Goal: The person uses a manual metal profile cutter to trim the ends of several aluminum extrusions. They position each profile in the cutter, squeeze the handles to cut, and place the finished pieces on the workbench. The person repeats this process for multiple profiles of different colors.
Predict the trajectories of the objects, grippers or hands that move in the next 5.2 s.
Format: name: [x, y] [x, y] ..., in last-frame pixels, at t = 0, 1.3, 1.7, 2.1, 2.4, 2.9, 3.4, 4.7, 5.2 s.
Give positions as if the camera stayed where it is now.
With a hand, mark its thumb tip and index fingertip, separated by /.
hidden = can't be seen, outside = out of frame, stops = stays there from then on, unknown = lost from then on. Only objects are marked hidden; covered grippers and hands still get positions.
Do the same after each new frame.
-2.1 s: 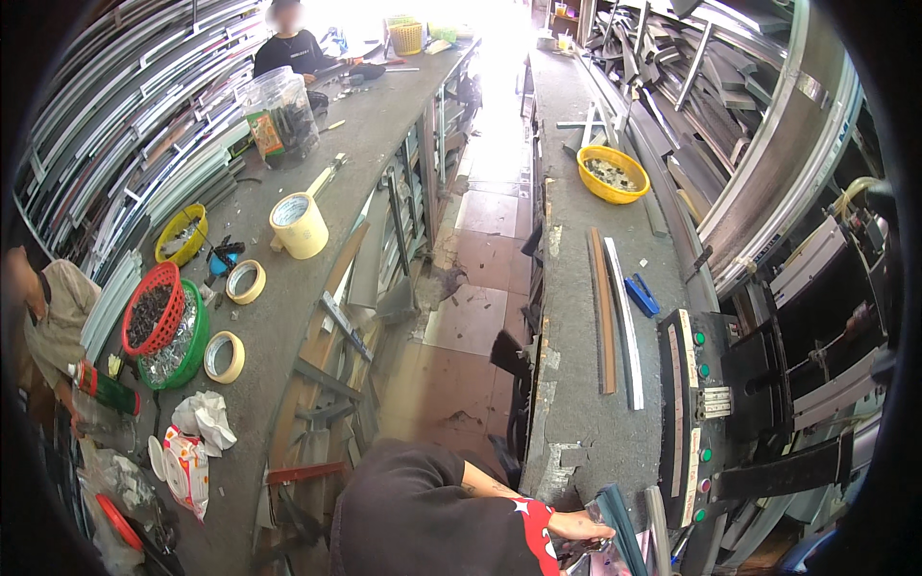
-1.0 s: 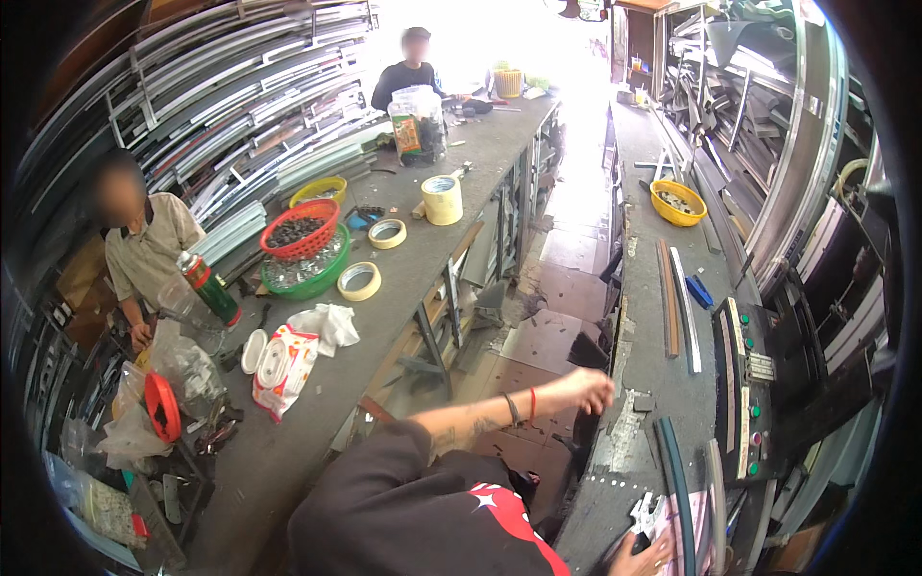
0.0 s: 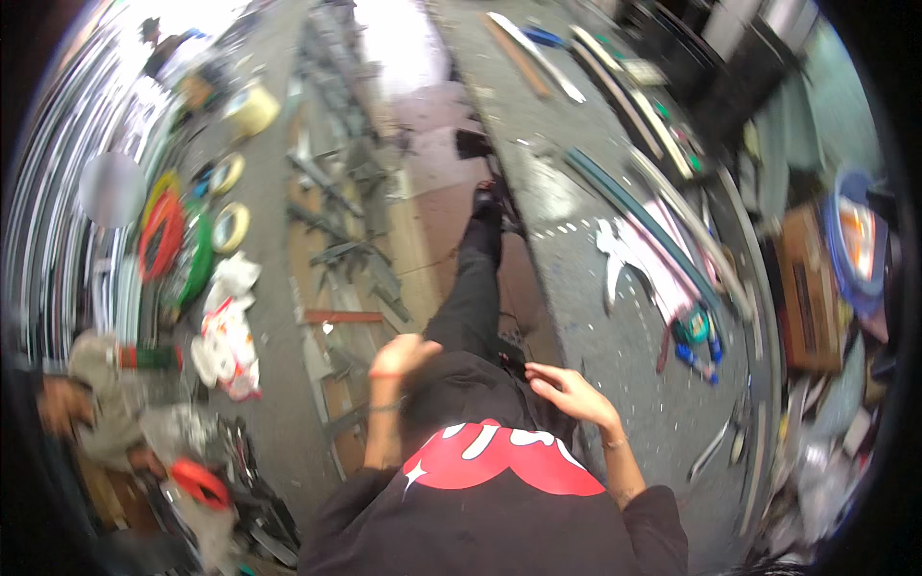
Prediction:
teal pleated strip with metal edge: [648, 228] [640, 207] [647, 210] [647, 207] [653, 210] [652, 208] [659, 226] [644, 190] [642, 191]
silver metal cutting pliers: [618, 259] [608, 290] [627, 229] [629, 230] [634, 217] [641, 208] [639, 199] [589, 210] [601, 202]
left hand: [440, 347]/[430, 330] [566, 213]/[590, 200] [566, 206]/[596, 202] [571, 204]/[591, 202] [597, 204]/[600, 199] [607, 191]/[608, 191] [584, 194]/[611, 197] [605, 182]/[588, 203] [602, 187]/[586, 214]
right hand: [537, 387]/[533, 364] [560, 321]/[581, 315] [576, 256]/[592, 251] [580, 253]/[597, 250] [584, 236]/[607, 237] [590, 221]/[611, 222] [595, 217]/[613, 213] [539, 246]/[579, 235] [560, 228]/[578, 219]

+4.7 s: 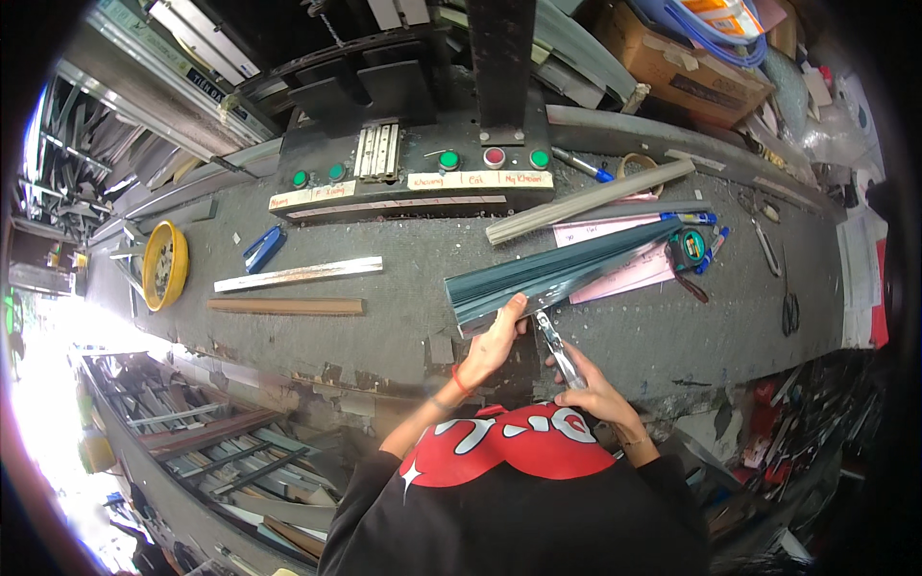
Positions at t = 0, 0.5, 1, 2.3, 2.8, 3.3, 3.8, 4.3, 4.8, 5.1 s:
teal pleated strip with metal edge: [565, 269] [564, 272] [562, 275] [547, 271] [549, 275] [550, 280] [554, 281] [550, 277] [538, 291] [568, 289]
silver metal cutting pliers: [556, 346] [564, 342] [552, 343] [553, 346] [549, 347] [540, 348] [548, 342] [548, 331] [641, 373] [655, 351]
left hand: [513, 293]/[523, 317] [520, 301]/[536, 326] [517, 301]/[531, 328] [510, 296]/[525, 324] [513, 301]/[526, 327] [514, 300]/[525, 325] [515, 334]/[521, 312] [503, 303]/[516, 322] [465, 335]/[488, 326] [507, 339]/[529, 332]
right hand: [559, 401]/[554, 342] [563, 388]/[540, 340] [553, 392]/[536, 340] [558, 394]/[527, 336] [547, 397]/[526, 333] [536, 390]/[523, 342] [537, 372]/[529, 356] [547, 373]/[537, 351] [652, 427]/[624, 386] [662, 407]/[635, 362]

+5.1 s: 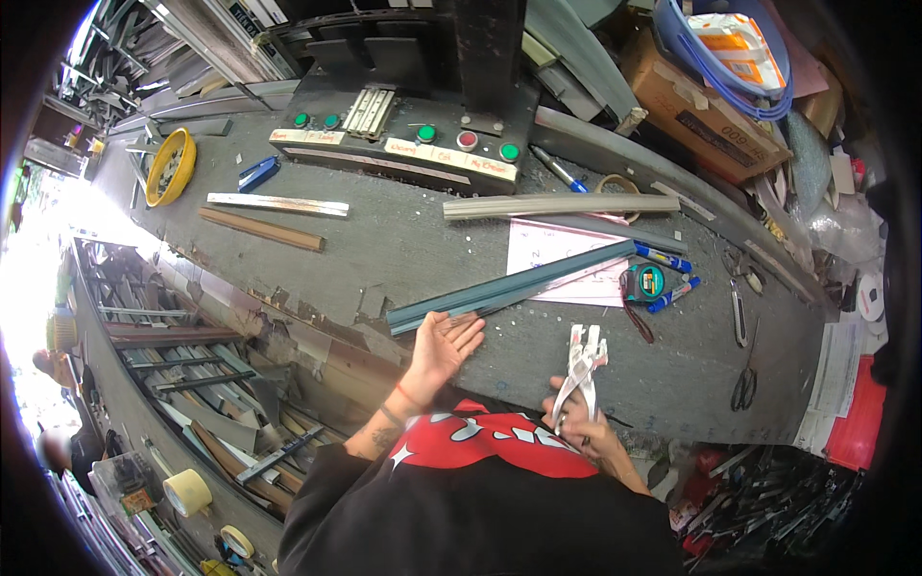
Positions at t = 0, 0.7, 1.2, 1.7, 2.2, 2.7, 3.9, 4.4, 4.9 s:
teal pleated strip with metal edge: [516, 285] [473, 305] [463, 305] [453, 231] [456, 285] [477, 281] [425, 289] [355, 273] [369, 244]
silver metal cutting pliers: [581, 372] [569, 264] [583, 270] [649, 253] [566, 318] [564, 331] [525, 323] [456, 281] [464, 286]
left hand: [441, 313]/[467, 315] [441, 307]/[466, 316] [529, 301]/[538, 305] [550, 251]/[565, 243] [540, 273]/[547, 260] [527, 276]/[545, 290] [496, 268]/[504, 289] [427, 250]/[441, 244] [425, 232]/[437, 248]
right hand: [569, 429]/[558, 376] [574, 313]/[563, 289] [581, 321]/[571, 301] [608, 311]/[594, 270] [550, 368]/[556, 322] [547, 389]/[553, 313] [518, 384]/[515, 288] [447, 335]/[433, 272] [441, 340]/[448, 255]

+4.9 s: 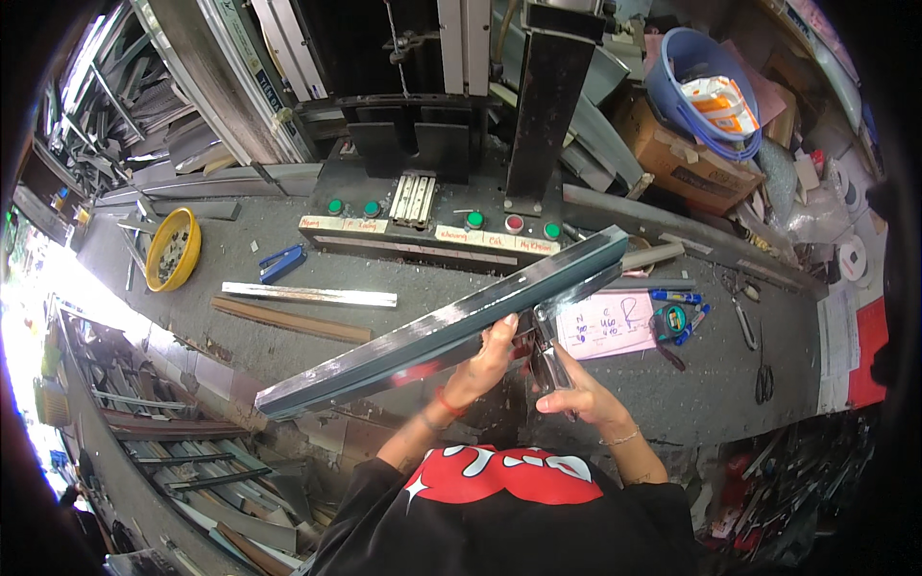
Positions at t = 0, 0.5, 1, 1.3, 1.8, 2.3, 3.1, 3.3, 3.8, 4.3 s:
teal pleated strip with metal edge: [449, 331] [448, 344] [448, 352] [442, 349] [442, 352] [474, 344] [471, 360] [467, 359] [489, 352] [527, 346]
silver metal cutting pliers: [549, 356] [550, 357] [541, 355] [537, 357] [521, 353] [580, 405] [604, 395] [601, 372] [581, 330] [575, 343]
left hand: [508, 313]/[515, 326] [513, 328]/[520, 337] [505, 329]/[515, 329] [495, 328]/[509, 333] [492, 329]/[495, 327] [520, 338]/[528, 361] [505, 369]/[505, 341] [514, 349]/[507, 338] [512, 336]/[510, 329] [527, 346]/[528, 339]
right hand: [542, 407]/[523, 332] [547, 411]/[525, 340] [544, 406]/[519, 338] [541, 401]/[516, 344] [524, 383]/[515, 373] [588, 454]/[567, 421] [581, 437]/[583, 397] [577, 410]/[573, 385] [555, 375]/[556, 334] [549, 389]/[556, 346]

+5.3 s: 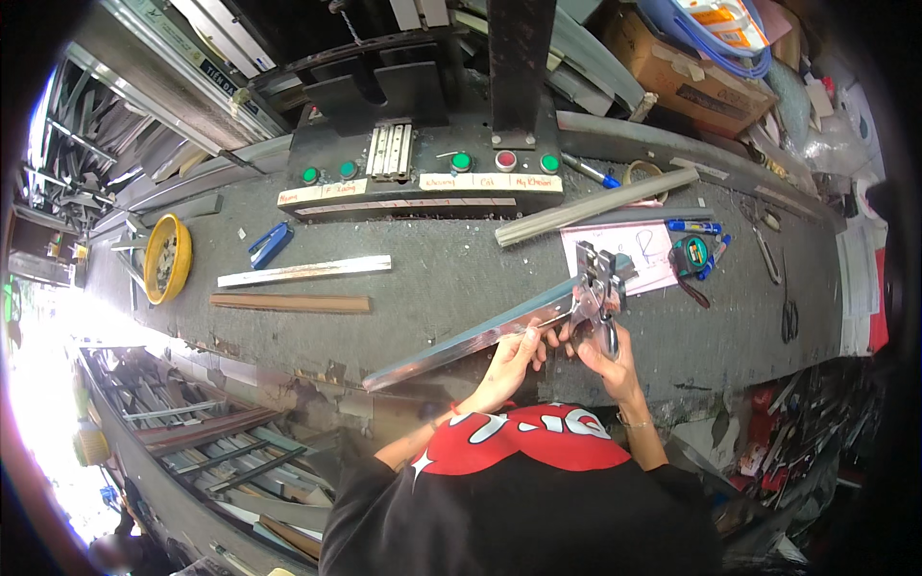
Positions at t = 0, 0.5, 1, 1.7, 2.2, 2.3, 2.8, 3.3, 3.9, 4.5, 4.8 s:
teal pleated strip with metal edge: [504, 325] [480, 286] [436, 272] [406, 262] [405, 271] [408, 267] [406, 269] [407, 273] [400, 306] [403, 282] [444, 313]
silver metal cutting pliers: [599, 295] [578, 298] [578, 278] [530, 276] [514, 277] [515, 274] [516, 276] [513, 260] [512, 269] [566, 283] [564, 262]
left hand: [535, 327]/[558, 333] [510, 283]/[529, 295] [496, 272]/[512, 277] [452, 234]/[472, 256] [468, 243]/[480, 248] [467, 242]/[483, 245] [463, 249]/[476, 236] [470, 246]/[481, 229] [483, 263]/[479, 242] [453, 253]/[468, 245] [492, 292]/[508, 293]
right hand: [582, 347]/[573, 326] [562, 350]/[554, 311] [576, 339]/[547, 273] [530, 340]/[519, 273] [523, 344]/[499, 260] [524, 342]/[500, 252] [523, 341]/[495, 249] [516, 299]/[493, 245] [500, 303]/[498, 272] [574, 315]/[551, 295] [587, 293]/[556, 275]

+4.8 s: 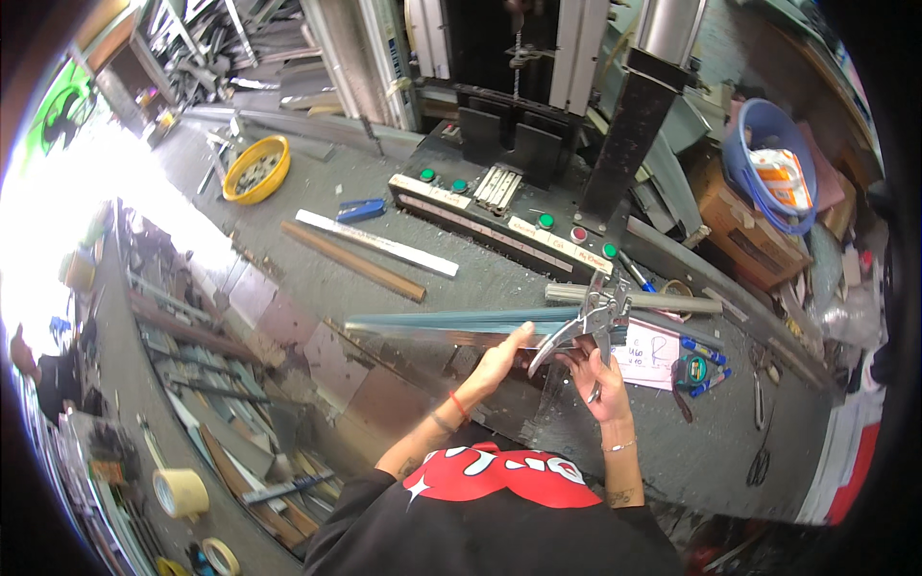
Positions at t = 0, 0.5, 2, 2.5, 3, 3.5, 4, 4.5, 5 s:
teal pleated strip with metal edge: [483, 325] [546, 356] [575, 346] [570, 342] [561, 343] [560, 343] [558, 342] [568, 342] [570, 336]
silver metal cutting pliers: [592, 323] [658, 355] [587, 412] [574, 404] [566, 404] [559, 409] [558, 406] [555, 405] [555, 396]
left hand: [525, 328]/[535, 338] [469, 345]/[474, 359] [548, 386]/[557, 393] [544, 381]/[550, 388] [534, 385]/[538, 389] [527, 385]/[536, 404] [521, 385]/[527, 390] [545, 384]/[545, 394] [548, 375]/[548, 386]
right hand: [600, 352]/[582, 331] [669, 378]/[658, 356] [591, 454]/[575, 423] [588, 442]/[563, 404] [580, 444]/[550, 402] [570, 449]/[548, 395] [568, 445]/[546, 392] [561, 439]/[543, 407] [559, 428]/[546, 411]

